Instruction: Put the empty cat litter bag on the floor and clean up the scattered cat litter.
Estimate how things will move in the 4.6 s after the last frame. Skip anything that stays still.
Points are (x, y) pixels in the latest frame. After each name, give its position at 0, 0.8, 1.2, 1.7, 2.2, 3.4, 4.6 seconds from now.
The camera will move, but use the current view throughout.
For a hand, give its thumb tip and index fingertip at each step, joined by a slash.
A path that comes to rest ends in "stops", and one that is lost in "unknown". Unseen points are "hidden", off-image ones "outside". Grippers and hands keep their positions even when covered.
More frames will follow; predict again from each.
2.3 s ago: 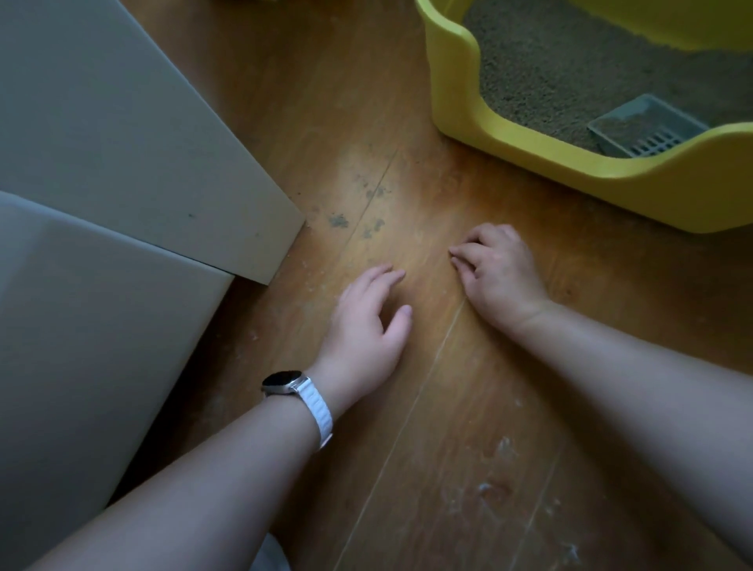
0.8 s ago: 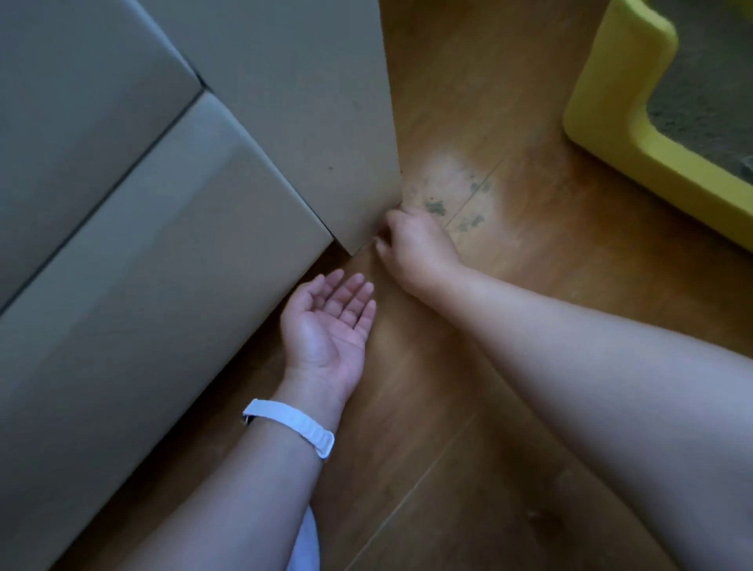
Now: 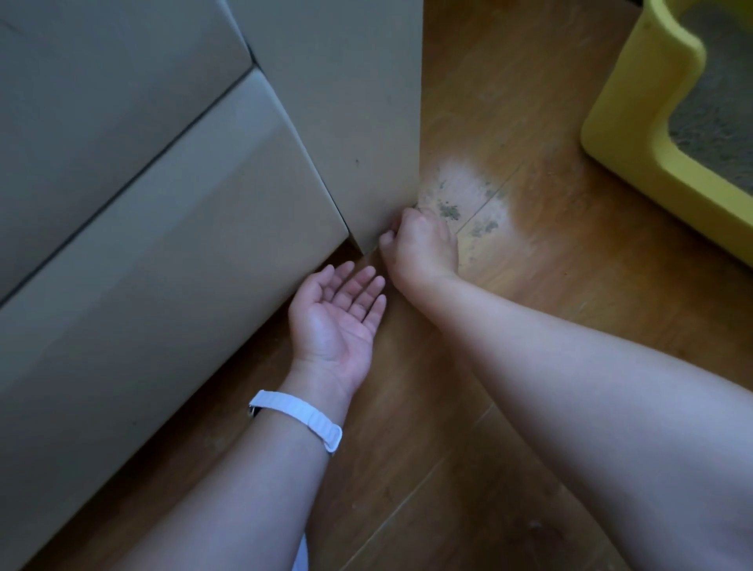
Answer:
left hand: (338, 271)/(358, 264) (425, 241)/(459, 244) (470, 258)/(502, 262) (487, 256)/(516, 262) (477, 254)/(506, 259) (353, 255)/(388, 253) (447, 217)/(487, 227)
right hand: (396, 227)/(400, 227) (470, 279)/(469, 294) (568, 283)/(573, 299) (570, 270)/(569, 269) (565, 265)/(563, 269) (420, 203)/(423, 200) (473, 269)/(472, 270)

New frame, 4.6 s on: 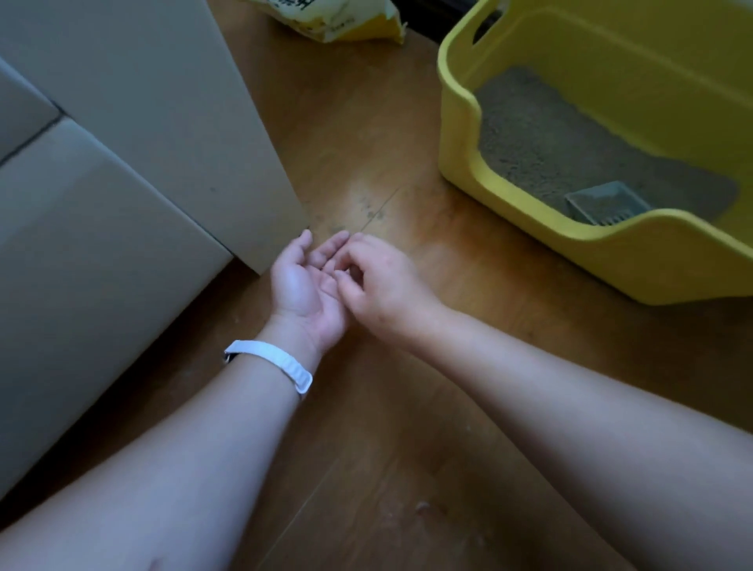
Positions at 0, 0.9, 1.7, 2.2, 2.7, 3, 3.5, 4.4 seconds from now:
cat litter granules: hidden (395, 289) (390, 288) (391, 294) (441, 313) (472, 325) (527, 347) (536, 351)
left hand: (314, 234)/(349, 240) (372, 243)/(404, 249) (369, 244)/(400, 253) (375, 243)/(407, 253) (439, 268)/(475, 285) (473, 293)/(507, 308) (522, 300)/(550, 317) (537, 303)/(559, 323)
right hand: (338, 277)/(338, 277) (468, 226)/(472, 220) (466, 217)/(464, 221) (433, 261)/(433, 262) (458, 309)/(459, 307) (505, 336)/(503, 332) (644, 340)/(641, 337) (635, 338)/(624, 337)

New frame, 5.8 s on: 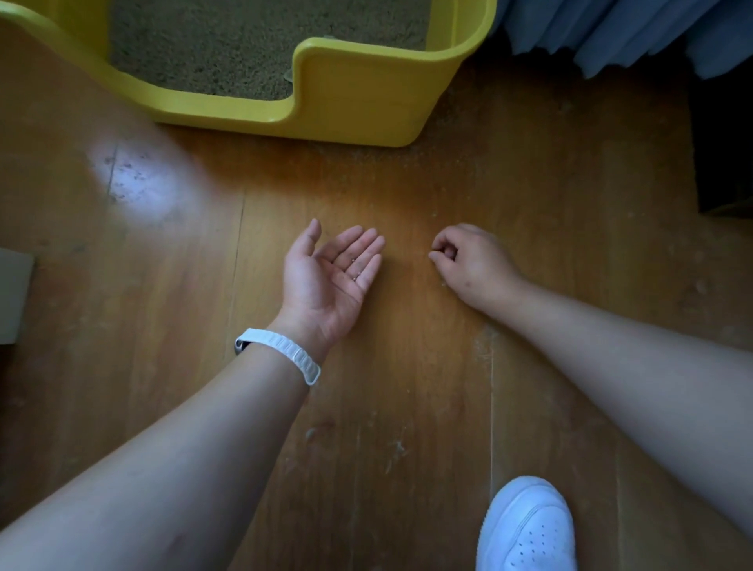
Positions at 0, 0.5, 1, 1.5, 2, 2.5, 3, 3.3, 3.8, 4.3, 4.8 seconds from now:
cat litter granules: (354, 268) (358, 263) (327, 278) (294, 295) (262, 282) (274, 279) (285, 285) (280, 289) (270, 295) (275, 287) (287, 286)
left hand: (323, 224)/(364, 235) (328, 218)/(369, 230) (306, 232)/(357, 244) (253, 255)/(304, 258) (217, 242)/(270, 244) (233, 241)/(282, 245) (240, 243)/(291, 247) (239, 246)/(295, 245) (222, 258)/(277, 257) (231, 249)/(284, 249) (244, 249)/(295, 252)
right hand: (432, 250)/(434, 249) (435, 244)/(434, 252) (335, 281)/(339, 284) (313, 275)/(317, 279) (340, 219)/(341, 216) (334, 220)/(337, 223) (298, 266)/(299, 269) (275, 288)/(275, 287) (347, 253)/(342, 250) (340, 256)/(336, 252) (334, 248)/(339, 252)

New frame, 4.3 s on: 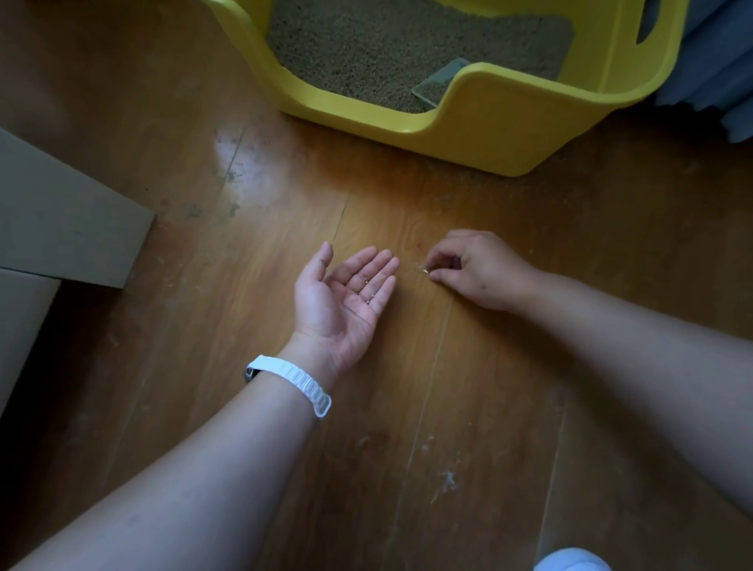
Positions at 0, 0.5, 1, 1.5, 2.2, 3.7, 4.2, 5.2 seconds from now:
cat litter granules: (366, 290) (376, 291) (382, 295) (378, 284) (355, 285) (353, 293) (352, 294) (356, 300)
left hand: (336, 245)/(381, 255) (347, 248)/(390, 260) (350, 246)/(395, 259) (340, 230)/(390, 240) (321, 238)/(368, 250) (318, 245)/(369, 255) (320, 247)/(368, 257) (324, 248)/(374, 263)
right hand: (429, 273)/(425, 267) (425, 263)/(429, 268) (389, 276)/(390, 281) (387, 268)/(377, 265) (432, 267)/(434, 260) (424, 261)/(425, 258) (412, 265)/(416, 257) (420, 258)/(424, 260)

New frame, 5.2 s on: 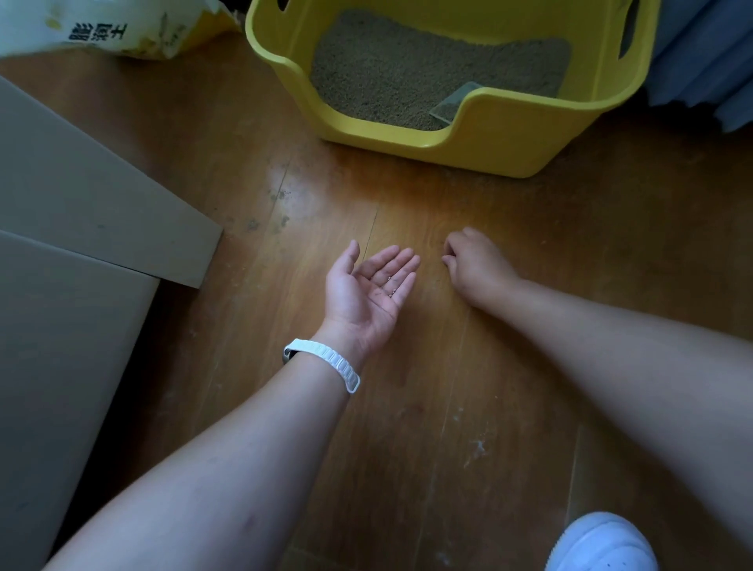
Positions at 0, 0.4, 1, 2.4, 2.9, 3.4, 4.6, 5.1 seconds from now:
cat litter granules: (389, 286) (391, 289) (397, 285) (374, 291) (373, 290) (378, 294) (386, 292) (359, 223)
left hand: (362, 244)/(403, 254) (363, 250)/(404, 259) (370, 244)/(410, 254) (359, 244)/(403, 254) (345, 250)/(389, 256) (353, 253)/(396, 260) (360, 250)/(399, 257) (321, 181)/(366, 174)
right hand: (443, 252)/(446, 255) (451, 257)/(451, 250) (447, 254)/(447, 253) (380, 281)/(381, 279) (452, 278)/(453, 274) (449, 257)/(454, 250) (387, 274)/(387, 277) (389, 182)/(377, 174)

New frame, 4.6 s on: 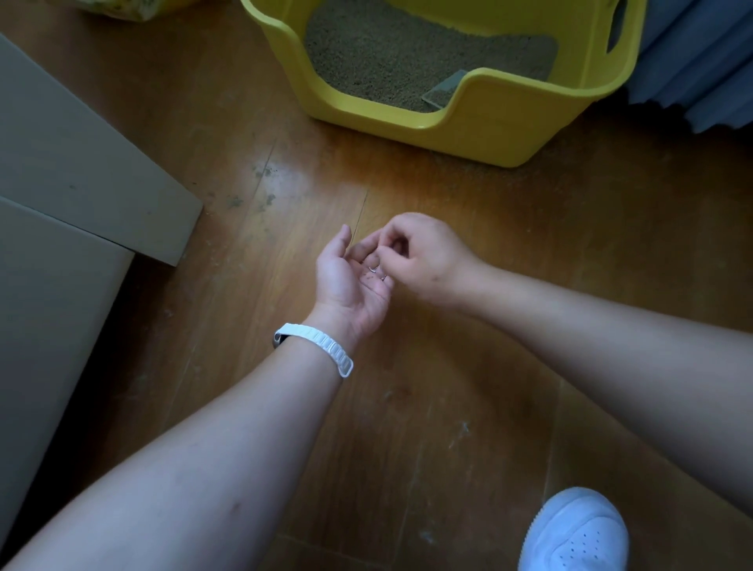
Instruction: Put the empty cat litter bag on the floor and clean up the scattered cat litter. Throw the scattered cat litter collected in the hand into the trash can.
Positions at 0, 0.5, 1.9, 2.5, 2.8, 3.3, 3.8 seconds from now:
cat litter granules: (378, 272) (355, 197) hidden hidden hidden hidden hidden
left hand: (353, 228)/(392, 237) (318, 150)/(365, 147) unknown
right hand: (380, 252)/(381, 254) (391, 153)/(379, 144) unknown

